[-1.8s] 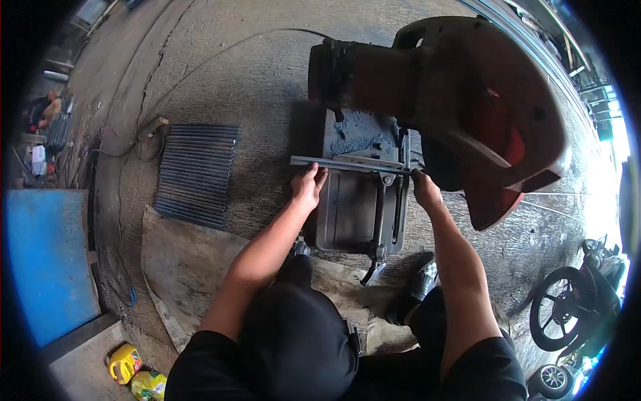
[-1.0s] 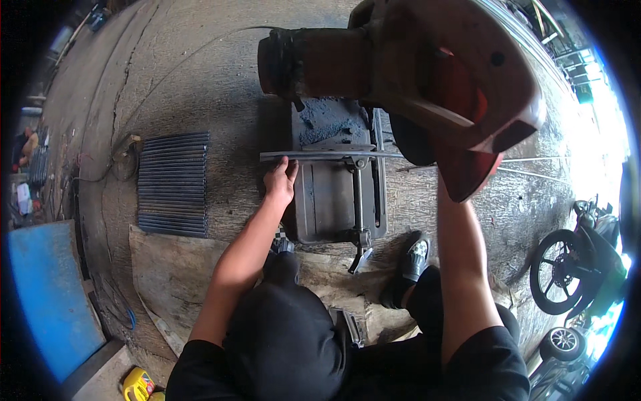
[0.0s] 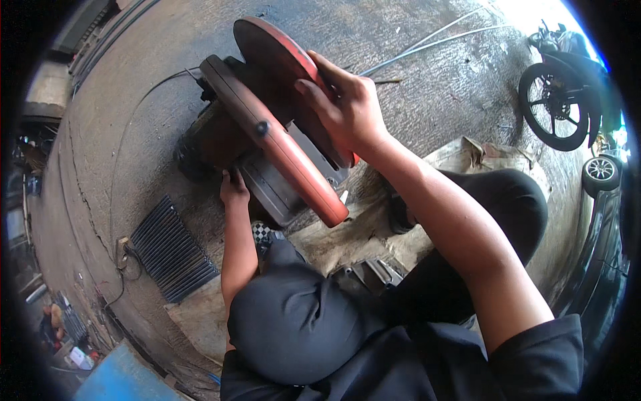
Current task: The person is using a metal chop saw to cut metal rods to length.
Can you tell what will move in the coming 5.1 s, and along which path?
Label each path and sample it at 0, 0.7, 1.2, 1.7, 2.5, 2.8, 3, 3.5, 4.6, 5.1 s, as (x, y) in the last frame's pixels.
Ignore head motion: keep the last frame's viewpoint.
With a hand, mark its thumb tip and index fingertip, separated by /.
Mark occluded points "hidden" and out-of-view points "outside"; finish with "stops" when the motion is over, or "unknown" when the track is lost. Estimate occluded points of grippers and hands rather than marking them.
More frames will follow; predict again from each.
red metal chop saw: (268, 125) (283, 157) (284, 151) (280, 151) (311, 123) (299, 135) (277, 136) stops
bunch of long metal rods: (376, 68) (368, 73) (358, 79) (348, 85) (348, 85) (348, 85) (326, 90) (361, 74) (361, 77) (368, 97)
left hand: (224, 173)/(228, 166) (239, 173)/(231, 166) (243, 174)/(236, 166) (218, 166)/(212, 158) (271, 169)/(268, 163) (244, 185)/(225, 183) (251, 201)/(236, 192) (240, 175)/(235, 174) (242, 181)/(235, 181) (204, 245)/(208, 250)
right hand: (301, 86)/(310, 57) (325, 119)/(335, 86) (318, 123)/(329, 90) (310, 123)/(325, 92) (305, 132)/(324, 100) (306, 135)/(322, 103) (312, 132)/(328, 101) (327, 126)/(335, 96) (330, 124)/(338, 95) (323, 126)/(335, 96)

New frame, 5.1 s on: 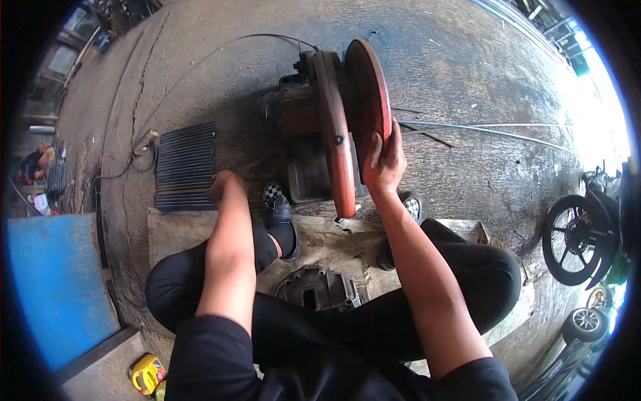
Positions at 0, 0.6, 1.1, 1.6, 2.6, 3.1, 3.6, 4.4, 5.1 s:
red metal chop saw: (335, 120) (341, 124) (341, 124) (341, 125) (342, 124) (342, 125) (341, 124) (344, 110) (342, 101)
metal vise crank handle: (340, 217) (345, 217) (349, 217) (357, 202) (352, 199) (352, 198) (354, 202) (341, 204) (342, 200)
left hand: (221, 178)/(220, 185) (356, 182)/(368, 165) (353, 183)/(366, 171) (354, 184)/(365, 173) (353, 183)/(364, 176) (353, 184)/(364, 175) (353, 186)/(365, 173) (353, 128)/(327, 108) (354, 109)/(329, 96)
right hand: (375, 135)/(396, 119) (386, 190)/(392, 186) (343, 217)/(349, 208) (347, 209)/(361, 199) (346, 196)/(348, 198) (345, 184)/(322, 186) (336, 211)/(353, 197) (333, 204)/(340, 205) (334, 199)/(335, 199)

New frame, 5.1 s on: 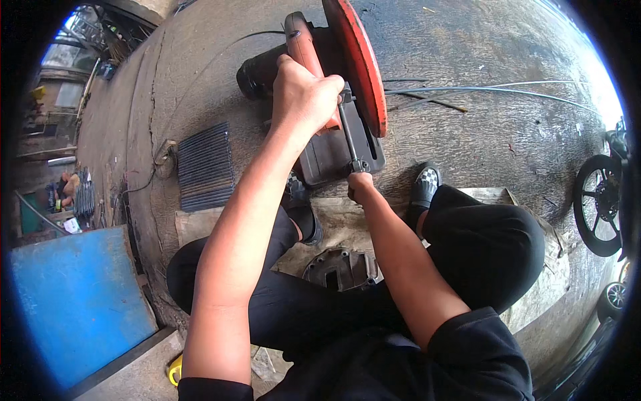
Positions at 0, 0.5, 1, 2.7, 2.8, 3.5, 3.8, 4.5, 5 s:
left hand: (332, 80)/(308, 74) (335, 78)/(311, 71) (336, 81)/(315, 75) (339, 94)/(309, 76) (340, 94)/(310, 77) (340, 97)/(312, 79) (340, 96)/(299, 71) (335, 85)/(307, 74) (336, 84)/(303, 71)
right hand: (352, 179)/(352, 179) (354, 186)/(361, 186) (359, 189)/(363, 182) (360, 174)/(364, 176) (361, 170)/(363, 175) (356, 188)/(362, 185) (354, 179)/(354, 183) (359, 182)/(360, 183) (418, 138)/(421, 140)

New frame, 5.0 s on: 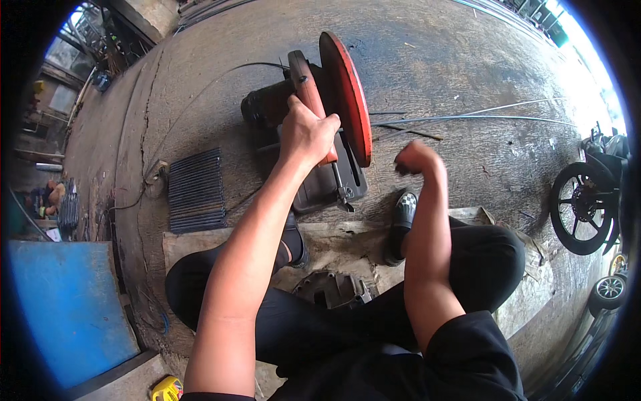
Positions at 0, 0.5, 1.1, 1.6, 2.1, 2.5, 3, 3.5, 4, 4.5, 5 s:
red metal chop saw: (314, 102) (313, 102) (313, 111) (318, 124) (320, 128) (320, 130) (322, 132) stops
left hand: (331, 115)/(302, 103) (328, 118)/(300, 103) (338, 152)/(299, 115) (340, 167)/(305, 135) (340, 173)/(307, 145) (343, 177)/(312, 150) (344, 179)/(313, 151) (344, 181)/(313, 153) (345, 185)/(313, 157) unknown
right hand: (398, 165)/(400, 166) (335, 86)/(352, 66) (348, 110)/(357, 89) (350, 125)/(361, 106) (350, 132)/(363, 114) (351, 135)/(363, 117) (351, 137)/(365, 119) stops

